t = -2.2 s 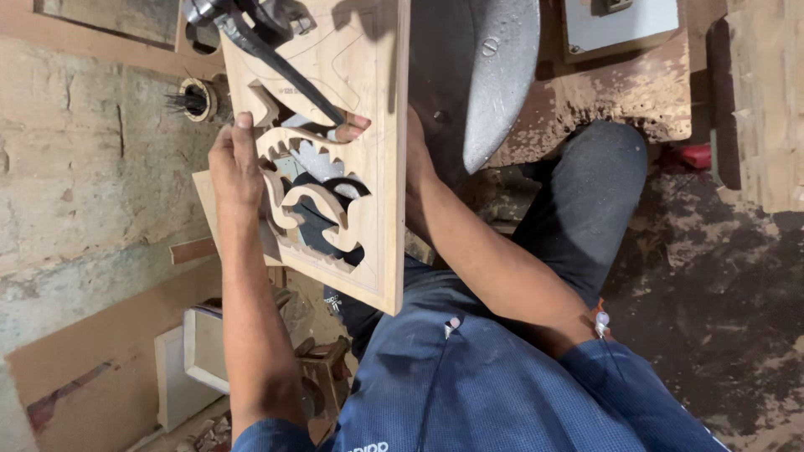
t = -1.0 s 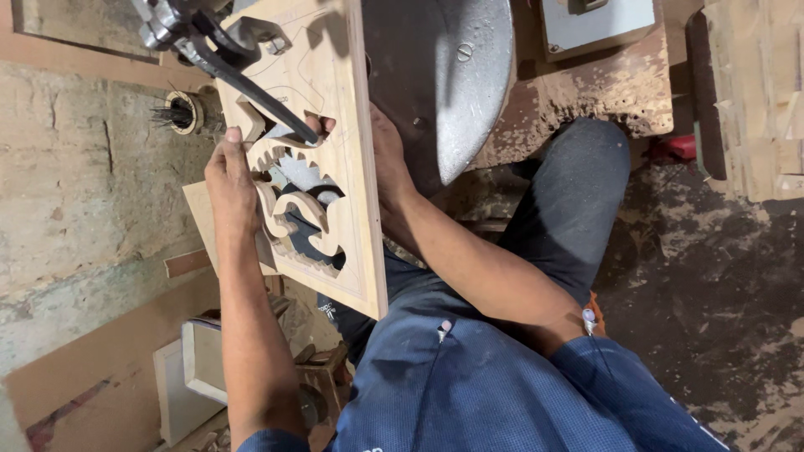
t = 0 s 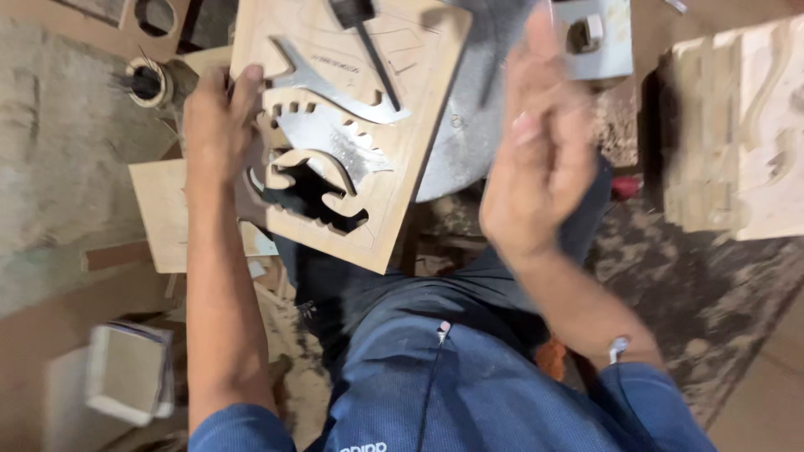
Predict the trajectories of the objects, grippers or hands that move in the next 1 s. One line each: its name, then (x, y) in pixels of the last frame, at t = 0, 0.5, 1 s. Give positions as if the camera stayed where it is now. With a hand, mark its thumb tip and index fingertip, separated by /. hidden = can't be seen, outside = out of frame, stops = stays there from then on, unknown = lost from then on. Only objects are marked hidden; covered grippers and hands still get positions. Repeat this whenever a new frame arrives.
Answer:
plywood board with ornamental cutouts: (337, 123) (359, 131) (371, 113)
left hand: (253, 68)/(238, 81) (467, 78)/(439, 12) (458, 40)/(438, 26)

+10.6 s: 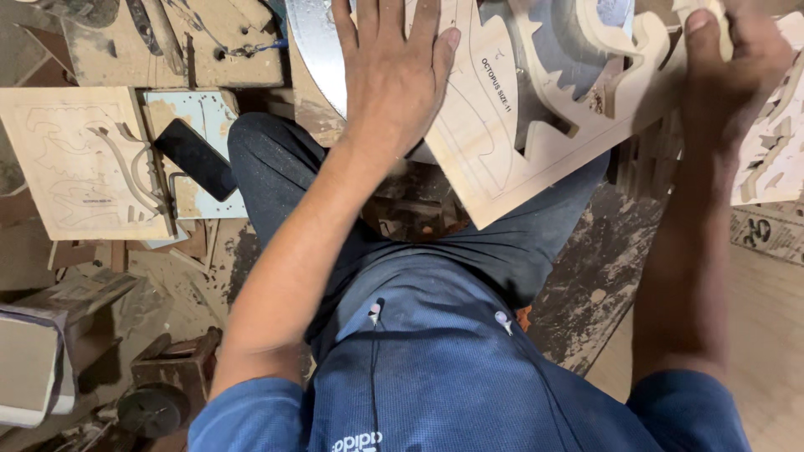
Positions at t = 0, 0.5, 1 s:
plywood board with ornamental cutouts: (540, 56) (540, 41) (536, 39)

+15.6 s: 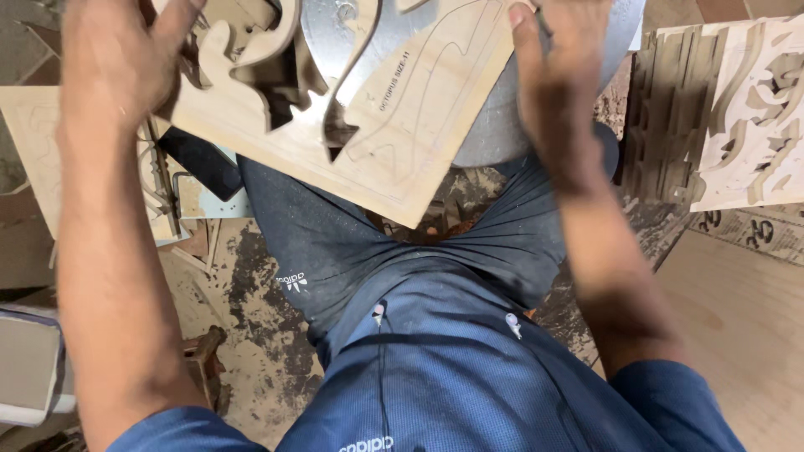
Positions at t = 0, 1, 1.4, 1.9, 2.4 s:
plywood board with ornamental cutouts: (345, 63) (351, 93) (348, 88) (345, 82) (337, 79)
right hand: (513, 24)/(522, 3) (495, 19)/outside (500, 14)/outside (497, 6)/outside (495, 2)/outside

